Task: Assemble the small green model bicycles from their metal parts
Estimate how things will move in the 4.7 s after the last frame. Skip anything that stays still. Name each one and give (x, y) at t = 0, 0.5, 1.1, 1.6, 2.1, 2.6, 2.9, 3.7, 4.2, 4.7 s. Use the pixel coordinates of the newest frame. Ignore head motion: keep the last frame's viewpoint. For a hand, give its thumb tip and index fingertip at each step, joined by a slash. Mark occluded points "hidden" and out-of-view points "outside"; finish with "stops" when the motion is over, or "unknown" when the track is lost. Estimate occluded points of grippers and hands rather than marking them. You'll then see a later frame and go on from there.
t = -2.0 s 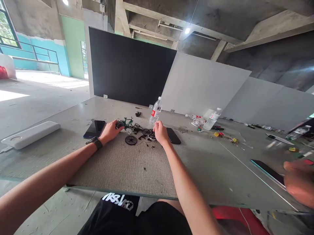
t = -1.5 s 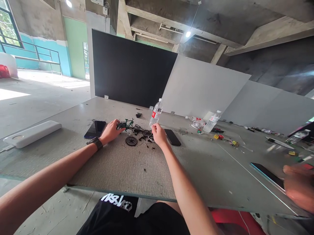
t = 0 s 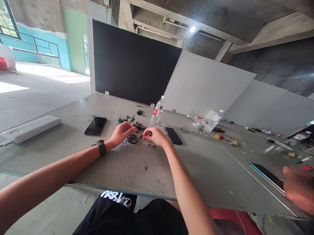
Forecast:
right hand: (141, 138)/(143, 137) (142, 141)/(142, 143) (145, 129)/(142, 128) (134, 130)/(132, 129) (137, 128)/(138, 129) (135, 132)/(132, 133) (134, 131)/(133, 132) (134, 134)/(131, 136) stops

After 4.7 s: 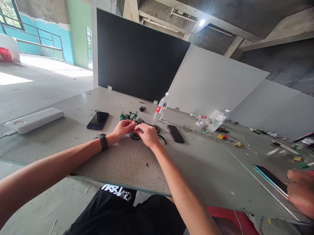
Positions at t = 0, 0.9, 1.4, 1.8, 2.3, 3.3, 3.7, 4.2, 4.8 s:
right hand: (135, 130)/(134, 131) (133, 128)/(136, 124) (135, 127)/(136, 124) (139, 125)/(139, 124) (140, 124)/(140, 124) (138, 125)/(140, 124) stops

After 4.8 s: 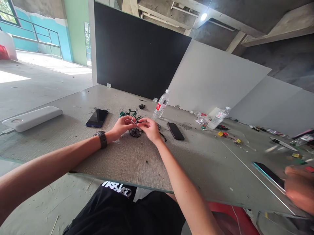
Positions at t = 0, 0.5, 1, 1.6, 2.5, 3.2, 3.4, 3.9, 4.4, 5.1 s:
left hand: (138, 125)/(135, 122) (138, 124)/(136, 121) (137, 123)/(137, 121) (136, 122)/(136, 123) (135, 120)/(134, 121) (132, 118)/(131, 119) stops
right hand: (137, 124)/(138, 122) (138, 123)/(140, 121) (138, 123)/(139, 121) (137, 124)/(137, 122) (140, 121)/(142, 122) (131, 134)/(128, 136) (132, 136)/(128, 136) (131, 139)/(127, 138) stops

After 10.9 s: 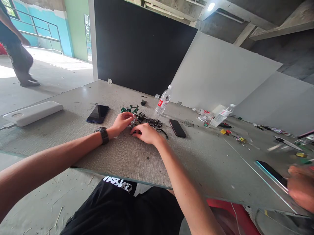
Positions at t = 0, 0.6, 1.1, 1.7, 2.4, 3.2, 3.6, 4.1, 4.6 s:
right hand: (134, 135)/(130, 135) (134, 134)/(129, 135) (132, 130)/(131, 131) (140, 121)/(138, 121) stops

